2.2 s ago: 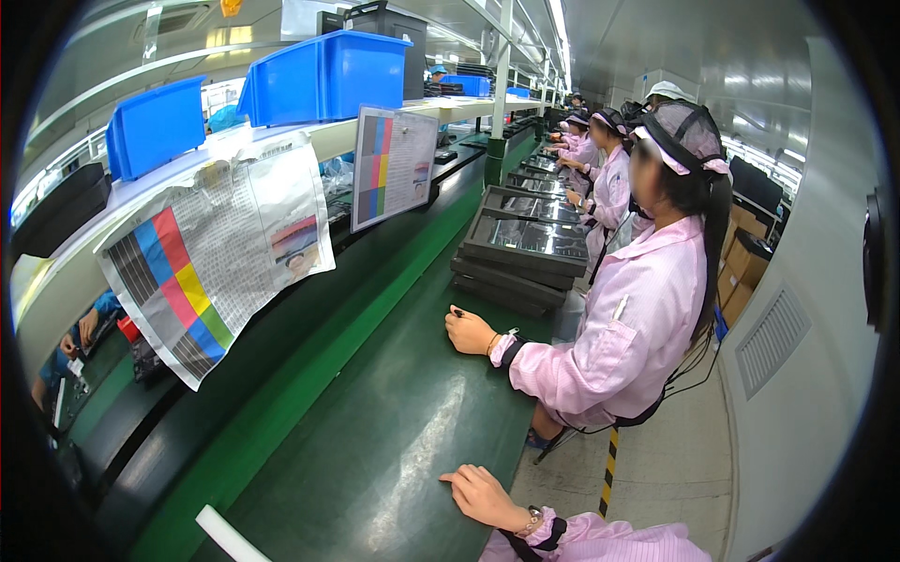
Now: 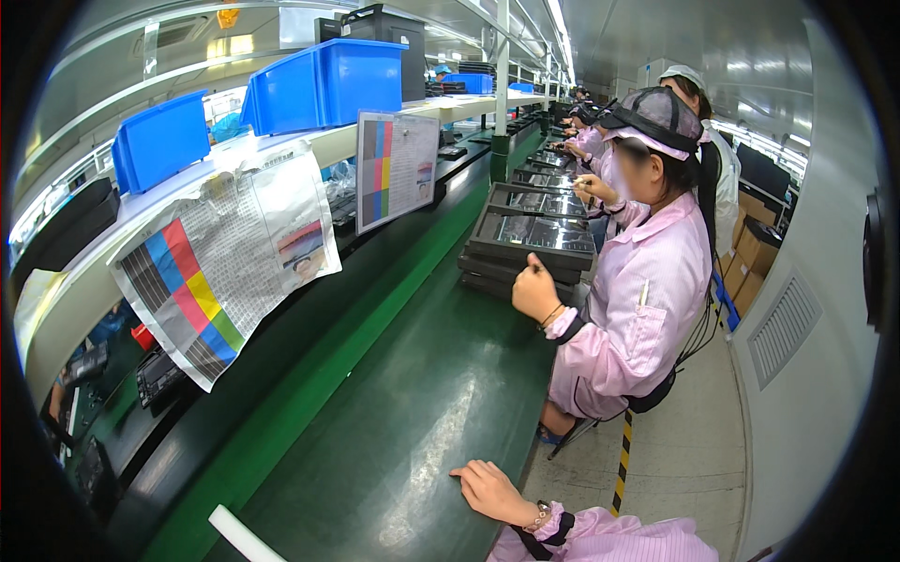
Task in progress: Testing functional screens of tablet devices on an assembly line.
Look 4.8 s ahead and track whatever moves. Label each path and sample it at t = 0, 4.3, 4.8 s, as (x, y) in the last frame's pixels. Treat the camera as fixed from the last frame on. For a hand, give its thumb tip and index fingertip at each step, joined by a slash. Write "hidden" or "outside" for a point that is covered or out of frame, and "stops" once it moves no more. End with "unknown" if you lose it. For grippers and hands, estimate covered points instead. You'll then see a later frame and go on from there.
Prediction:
right hand: (464, 486)/(456, 478) (464, 484)/(457, 476) (468, 529)/(455, 524)

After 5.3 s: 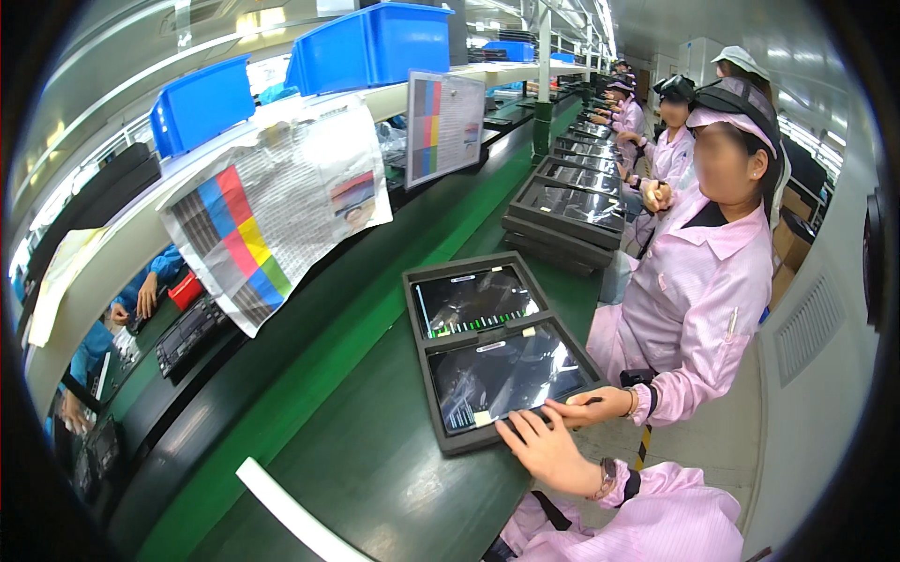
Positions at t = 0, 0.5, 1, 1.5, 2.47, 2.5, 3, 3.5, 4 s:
black foam tray: (495, 340) (486, 339) (417, 457) (482, 549) stops
black tablet: (509, 374) (509, 374) (406, 473) (382, 535) (382, 535) (382, 535) (382, 535) (378, 533) (344, 495)
black tablet: (475, 299) (475, 299) (474, 390) (456, 439) stops
left hand: outside outside outside outside (360, 559)/(332, 537) (361, 559)/(333, 536) outside outside outside/(371, 550)
right hand: (520, 454)/(508, 431) (545, 429)/(546, 423) (407, 547)/(410, 529) (436, 477)/(394, 461) (472, 507)/(432, 487) (471, 508)/(432, 487) (447, 502)/(429, 484) (415, 509)/(408, 500) (440, 478)/(417, 458)

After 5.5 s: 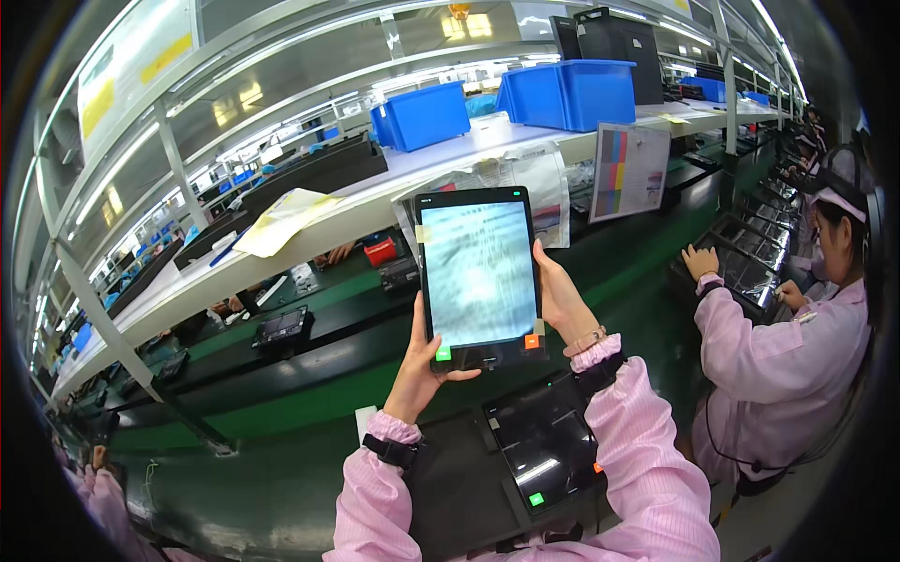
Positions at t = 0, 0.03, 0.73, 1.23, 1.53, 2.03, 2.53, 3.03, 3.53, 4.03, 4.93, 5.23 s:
black tablet: (480, 278) (479, 278) (481, 277) (483, 277) (483, 337) (487, 359) (487, 356) (479, 354) (481, 358) (476, 354) (453, 429) (441, 448)
left hand: (442, 343)/(421, 299) (449, 346)/(423, 297) (457, 356)/(427, 300) (456, 357)/(432, 303) (453, 346)/(452, 329) (461, 412)/(447, 381) (468, 466)/(451, 446) (465, 467)/(451, 440) (460, 467)/(451, 442) (459, 465)/(452, 457) (414, 430)/(415, 418) (404, 447)/(404, 435)
right hand: (537, 244)/(506, 250) (536, 242)/(505, 248) (537, 240)/(505, 248) (542, 241)/(511, 250) (553, 297)/(523, 312) (571, 330)/(537, 338) unknown

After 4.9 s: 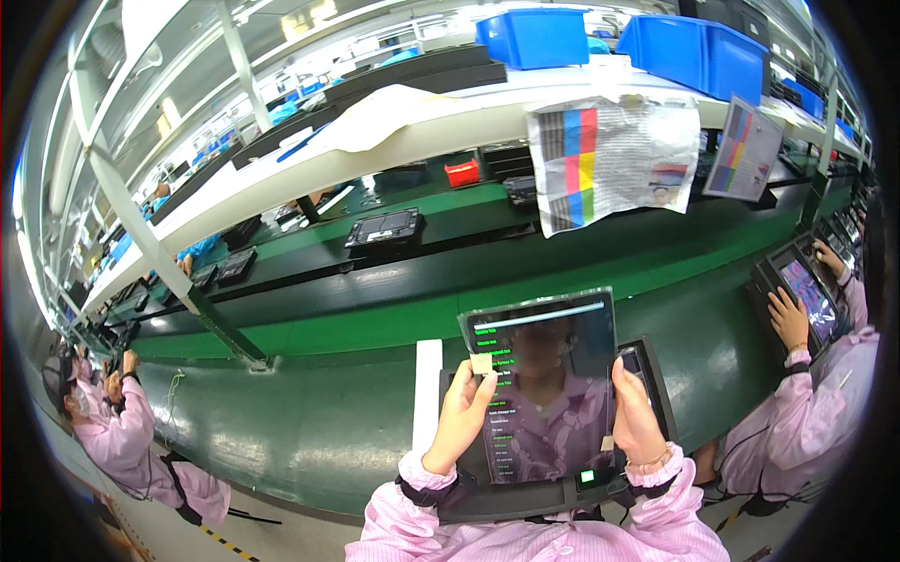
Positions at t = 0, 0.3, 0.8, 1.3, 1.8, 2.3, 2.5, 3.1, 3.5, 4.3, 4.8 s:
black tablet: (544, 389) (513, 405) (492, 405) (494, 400) (489, 412) stops
black tablet: (640, 386) (640, 386) (640, 386) (640, 386) (640, 386) (640, 386) (640, 386) (599, 405) (595, 403) (611, 394) (599, 389)
white foam strip: (426, 407) (426, 407) (422, 430) (389, 412) (523, 371) (530, 388) stops
left hand: (496, 381)/(496, 366) (472, 396)/(473, 381) (432, 515)/(427, 477) (413, 500)/(411, 468) (530, 477)/(541, 447) (541, 490)/(539, 457) (497, 492)/(488, 460) (461, 494)/(458, 476) (473, 478)/(456, 453) (485, 471)/(474, 446) (509, 457)/(521, 434)
right hand: (622, 365)/(596, 368) (588, 378)/(566, 382) (545, 376)/(527, 386) (543, 360)/(521, 382) (604, 386)/(594, 376) (652, 423)/(653, 424) (647, 428)/(647, 425) (667, 395)/(655, 403) (662, 402)/(645, 403) (683, 399)/(665, 395) (660, 385)/(644, 395)

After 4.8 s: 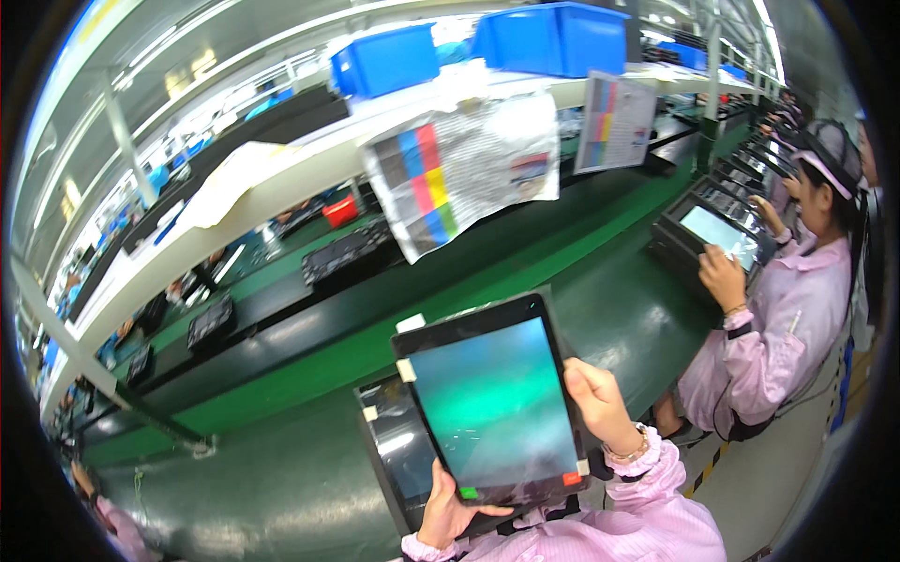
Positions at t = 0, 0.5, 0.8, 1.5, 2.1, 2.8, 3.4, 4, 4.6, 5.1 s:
black tablet: (492, 403) (498, 415) (483, 376) (482, 237) (465, 231) (459, 237) (457, 237) (455, 240) (463, 284) (486, 352)
left hand: (447, 479)/(454, 454) (432, 487)/(442, 460) (419, 456)/(431, 430) (445, 329)/(412, 265) (438, 331)/(398, 263) (435, 332)/(394, 264) (433, 334)/(392, 267) (435, 334)/(391, 267) (427, 319)/(431, 309) (446, 356)/(444, 340)
right hand: (568, 378)/(557, 390) (553, 370)/(538, 357) (581, 341)/(531, 359) (550, 192)/(516, 200) (539, 186)/(498, 201) (525, 188)/(488, 200) (525, 189)/(485, 205) (524, 190)/(485, 206) (534, 232)/(499, 252) (571, 302)/(533, 320)

